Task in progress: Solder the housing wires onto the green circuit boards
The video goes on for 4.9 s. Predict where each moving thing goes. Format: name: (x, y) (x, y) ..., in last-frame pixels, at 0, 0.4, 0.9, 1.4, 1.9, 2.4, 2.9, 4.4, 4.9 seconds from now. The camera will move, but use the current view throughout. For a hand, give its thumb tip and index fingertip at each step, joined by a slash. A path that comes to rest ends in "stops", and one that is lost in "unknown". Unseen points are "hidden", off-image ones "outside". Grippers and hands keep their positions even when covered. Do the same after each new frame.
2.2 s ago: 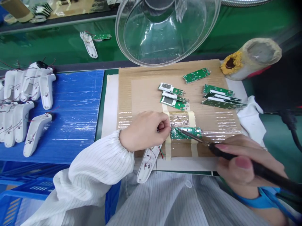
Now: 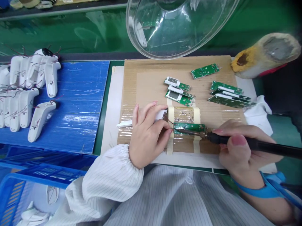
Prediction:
black soldering iron: (238, 142) (236, 143) (241, 143) (235, 141) (234, 138) hidden hidden (266, 167) (257, 165)
white plastic housing with wires: (143, 119) (142, 119) (142, 118) (142, 118) (142, 117) (142, 117) (179, 149) (178, 154) (178, 156)
left hand: (170, 129)/(168, 132) (169, 128)/(168, 130) (170, 127)/(172, 129) (169, 126)/(171, 128) (169, 125)/(170, 128) (170, 125)/(169, 127) (177, 184)/(179, 147) (185, 137)/(186, 139) (185, 136)/(186, 140)
right hand: (228, 133)/(218, 133) (223, 134)/(215, 134) (236, 133)/(223, 133) (227, 132)/(216, 132) (224, 130)/(214, 129) unknown

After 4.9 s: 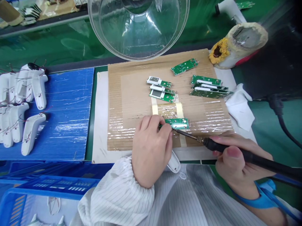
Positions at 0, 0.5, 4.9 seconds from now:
black soldering iron: (232, 151) (236, 150) (197, 125)
white plastic housing with wires: (164, 152) (163, 152) (20, 20)
white plastic housing with wires: (40, 91) (40, 91) (150, 150)
left hand: (168, 132)/(170, 136) (168, 131)/(169, 135) (156, 118)/(158, 120)
right hand: (220, 144)/(212, 139) (233, 146)/(219, 139) (168, 126)/(175, 104)

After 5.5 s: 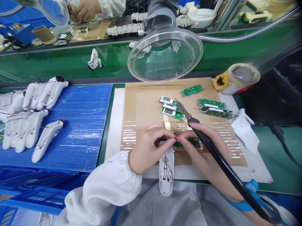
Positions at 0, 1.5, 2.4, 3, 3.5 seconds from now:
black soldering iron: (209, 144) hidden (207, 156) (208, 157) (242, 151)
white plastic housing with wires: (166, 168) (166, 171) (166, 171) (164, 167) (142, 130)
left hand: (176, 139)/(177, 140) (170, 138)/(169, 142) (169, 137)/(169, 140) (183, 168)/(178, 172) (165, 140)/(168, 139)

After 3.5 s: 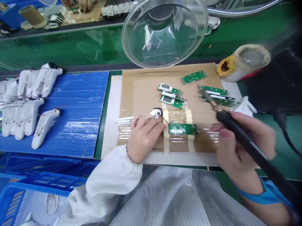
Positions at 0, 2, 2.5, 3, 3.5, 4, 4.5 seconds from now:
black soldering iron: (241, 135) (219, 137) (223, 137) (226, 137) (220, 139) (213, 150) (208, 159)
white plastic housing with wires: (139, 118) (139, 122) (139, 123) (139, 120) (139, 121) (139, 121) (175, 147)
left hand: (162, 127)/(165, 127) (164, 128)/(166, 130) (164, 128)/(166, 129) (164, 129)/(166, 129) (165, 129)/(167, 131) (165, 130)/(168, 131) (175, 173)/(175, 146)
right hand: (217, 130)/(236, 112) (213, 131)/(204, 128) unknown

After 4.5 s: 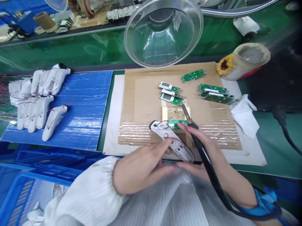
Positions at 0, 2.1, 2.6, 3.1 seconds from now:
black soldering iron: (203, 152) hidden (233, 160) (243, 152)
white plastic housing with wires: (172, 141) (171, 147) stops
left hand: (171, 164)/(172, 140) (176, 132)/(177, 134) (177, 130)/(175, 134) (176, 134)/(175, 129)

